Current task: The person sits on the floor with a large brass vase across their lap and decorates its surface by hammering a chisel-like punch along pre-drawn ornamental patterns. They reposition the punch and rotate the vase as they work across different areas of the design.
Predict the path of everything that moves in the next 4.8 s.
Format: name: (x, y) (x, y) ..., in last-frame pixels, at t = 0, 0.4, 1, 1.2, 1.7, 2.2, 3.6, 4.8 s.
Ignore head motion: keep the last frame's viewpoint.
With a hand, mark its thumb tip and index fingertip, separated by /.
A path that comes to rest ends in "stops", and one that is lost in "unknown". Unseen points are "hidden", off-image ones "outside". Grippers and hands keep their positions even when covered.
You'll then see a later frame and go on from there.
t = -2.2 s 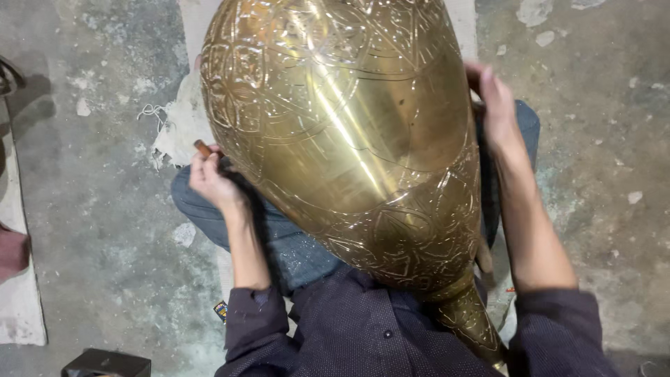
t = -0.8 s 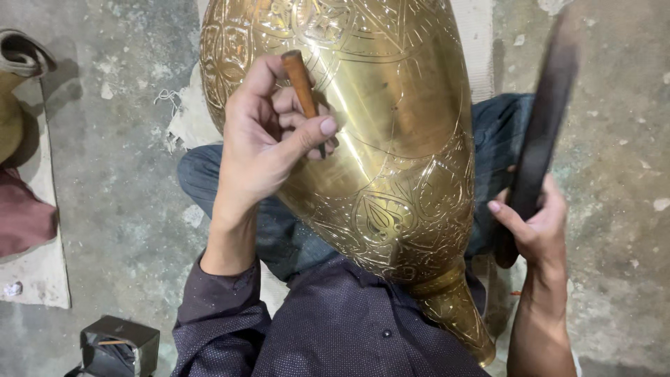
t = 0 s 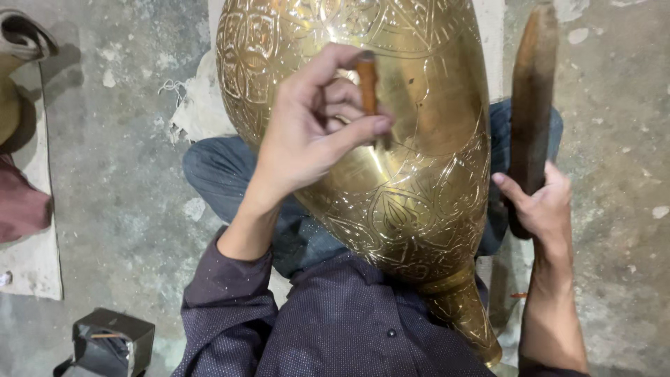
orange-handled engraving punch: (368, 92) (415, 95) (416, 97) (421, 105) (426, 109) (432, 116) (436, 131) (456, 141)
dark flat wooden mallet stick: (532, 120) (592, 104) (522, 106) (548, 113) (610, 128) (613, 157) hidden (598, 149)
left hand: (378, 115)/(374, 74) (423, 118)/(430, 68) (418, 125)/(425, 54) (420, 132)/(429, 72) (418, 142)/(435, 88) (424, 142)/(444, 85) (433, 156)/(450, 108) (447, 163)/(477, 123)
right hand: (499, 177)/(511, 175) (519, 170)/(536, 179) (537, 155)/(555, 145) (556, 158)/(572, 152) (560, 169)/(576, 165) (568, 172)/(583, 170) (574, 177)/(585, 176) (611, 205)/(621, 205)

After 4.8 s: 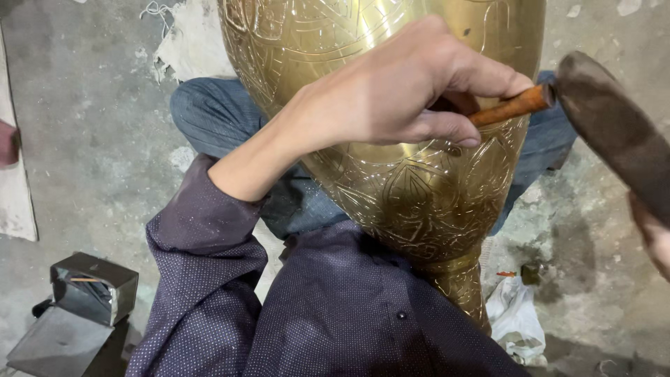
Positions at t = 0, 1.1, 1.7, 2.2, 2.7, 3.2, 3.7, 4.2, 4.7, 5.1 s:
orange-handled engraving punch: (500, 112) (509, 128) (511, 141) (515, 150) (528, 160) (534, 170) (531, 173) (529, 179) (522, 186) (517, 190)
dark flat wooden mallet stick: (623, 136) (662, 239) (663, 252) (649, 289) (669, 292) (661, 244) (660, 310) (650, 333) (657, 317) (640, 334)
left hand: (483, 136)/(531, 93) (486, 151)/(538, 114) (485, 166)/(548, 132) (486, 176)/(549, 140) (490, 184)/(548, 144) (494, 179)/(555, 146) (494, 190)/(549, 175) (495, 190)/(488, 159) (482, 197)/(526, 178) (481, 197)/(539, 187)
right hand: (622, 196)/(628, 196) (633, 229)/(636, 231) (629, 242)/(632, 254) (625, 267)/(628, 276) (617, 280)/(631, 275) (600, 274)/(633, 284) (595, 279)/(669, 299) (586, 284)/(638, 296) (585, 278)/(614, 293) (585, 284)/(614, 296)

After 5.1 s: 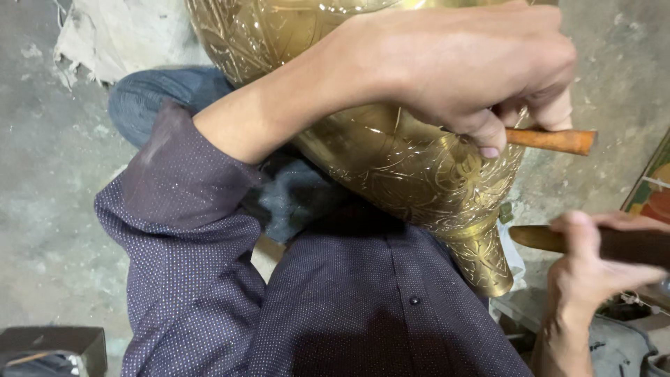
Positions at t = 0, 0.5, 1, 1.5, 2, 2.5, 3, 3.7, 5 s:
orange-handled engraving punch: (536, 139) (532, 145) (526, 153) (517, 160) (527, 143) (517, 156) (517, 164) (509, 171) (505, 172)
dark flat wooden mallet stick: (620, 245) (623, 241) (620, 208) (588, 204) (618, 249) (610, 252) (627, 242) (609, 185) (634, 224)
left hand: (499, 153)/(558, 133) (510, 154)/(533, 132) (510, 155)/(466, 123) (488, 164)/(451, 133) (504, 147)/(513, 119) (491, 163)/(543, 147) (488, 179)/(488, 139) (479, 170)/(505, 160) (480, 182)/(470, 159)
right hand: (568, 214)/(593, 219) (560, 214)/(601, 221) (558, 214)/(579, 225) (556, 222)/(577, 229) (581, 238)/(601, 239) (567, 228)/(592, 231) (574, 213)/(594, 220) (564, 188)/(585, 193) (595, 184)/(614, 198)

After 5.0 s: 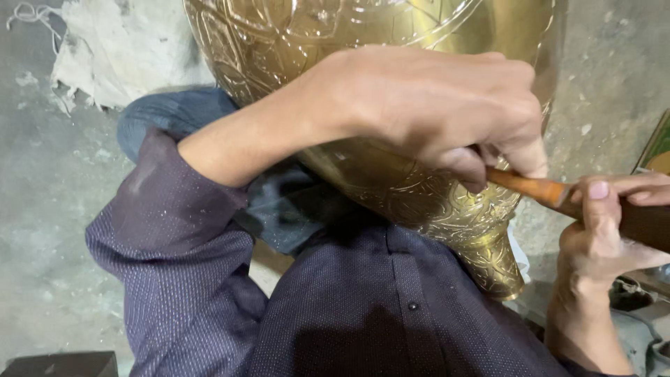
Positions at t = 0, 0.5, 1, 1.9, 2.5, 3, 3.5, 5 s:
large engraved brass vase: (387, 82) (387, 82) (387, 82) (387, 82) (387, 82) (387, 82) (407, 49) (395, 48)
orange-handled engraving punch: (518, 184) (524, 186) (517, 189) (505, 168) (163, 83) (144, 66) outside hidden
dark flat wooden mallet stick: (639, 224) (645, 229) (638, 224) (611, 196) hidden hidden hidden hidden
left hand: (495, 195)/(483, 172) (505, 197)/(481, 169) (487, 194)/(500, 184) (486, 175)/(518, 170) (190, 88)/(186, 81) (158, 64)/(162, 57) outside (131, 44)/(157, 17)
right hand: (599, 186)/(618, 199) (598, 196)/(615, 205) (575, 190)/(610, 195) (554, 184)/(574, 184) (485, 138)/(493, 129) (472, 110)/(479, 94) outside outside

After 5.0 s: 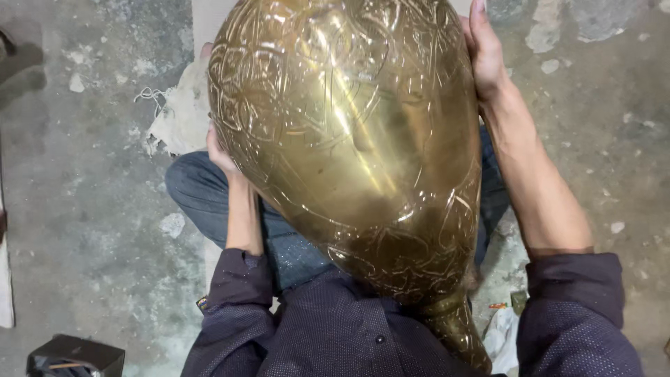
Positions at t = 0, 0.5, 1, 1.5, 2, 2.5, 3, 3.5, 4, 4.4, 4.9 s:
large engraved brass vase: (358, 141) (364, 157) stops
orange-handled engraving punch: hidden (178, 135) (255, 123) (404, 124) (420, 126) (422, 133) (425, 135) (432, 137) (436, 144) (442, 148) (449, 156)
dark flat wooden mallet stick: hidden hidden hidden hidden (510, 154) (552, 133) (527, 100) (492, 96) (484, 102) (588, 139) (561, 111)
left hand: (206, 120)/(225, 105) (181, 131)/(181, 123) (279, 136)/(266, 114) (412, 152)/(419, 110) (423, 148)/(432, 92) (419, 159)/(433, 107) (422, 163)/(442, 105) (426, 166)/(443, 115) (427, 165)/(445, 117) (431, 175)/(457, 131) (441, 178)/(466, 136)
right hand: outside/(417, 12) (538, 121)/(486, 97) (500, 191)/(493, 163) (467, 226)/(474, 213) (480, 219)/(491, 207) (531, 170)/(549, 158) (528, 156)/(538, 151) (533, 147)/(540, 148) (548, 147)/(548, 147) (554, 152)/(544, 157) (555, 166)/(568, 171)

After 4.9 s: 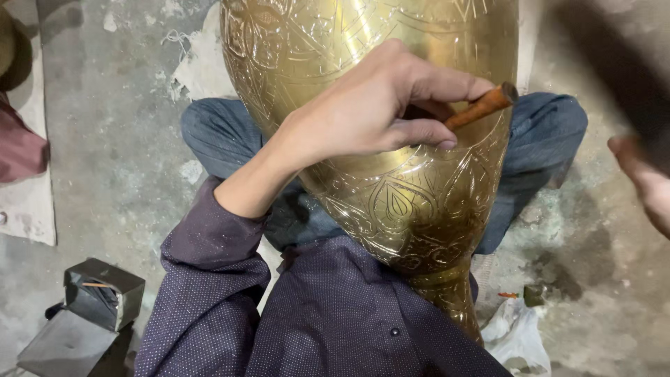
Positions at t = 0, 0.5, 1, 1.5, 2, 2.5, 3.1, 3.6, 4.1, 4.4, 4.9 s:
orange-handled engraving punch: (473, 112) (478, 126) (485, 127) (484, 137) (483, 144) (490, 152) (487, 170) (503, 171) (505, 182) (503, 189) (478, 174)
dark flat wooden mallet stick: (628, 84) (579, 89) (667, 179) (668, 203) (645, 134) (601, 123) (633, 149) (662, 278) (662, 300) (635, 315) (620, 304)
left hand: (461, 139)/(497, 88) (468, 153)/(495, 118) (464, 156)/(512, 109) (461, 165)/(510, 126) (463, 165)/(511, 132) (465, 171)/(517, 137) (463, 193)/(515, 161) (472, 195)/(521, 168) (475, 198)/(531, 169) (469, 203)/(522, 178) (451, 195)/(504, 172)
right hand: (606, 148)/(623, 158) (630, 174)/(631, 192) (622, 175)/(626, 201) (619, 186)/(618, 194) (584, 202)/(589, 207) (579, 210)/(600, 207) (595, 231)/(619, 230) (619, 248)/(631, 257) (594, 267)/(641, 276) (571, 268)/(627, 283) (582, 274)/(609, 280)

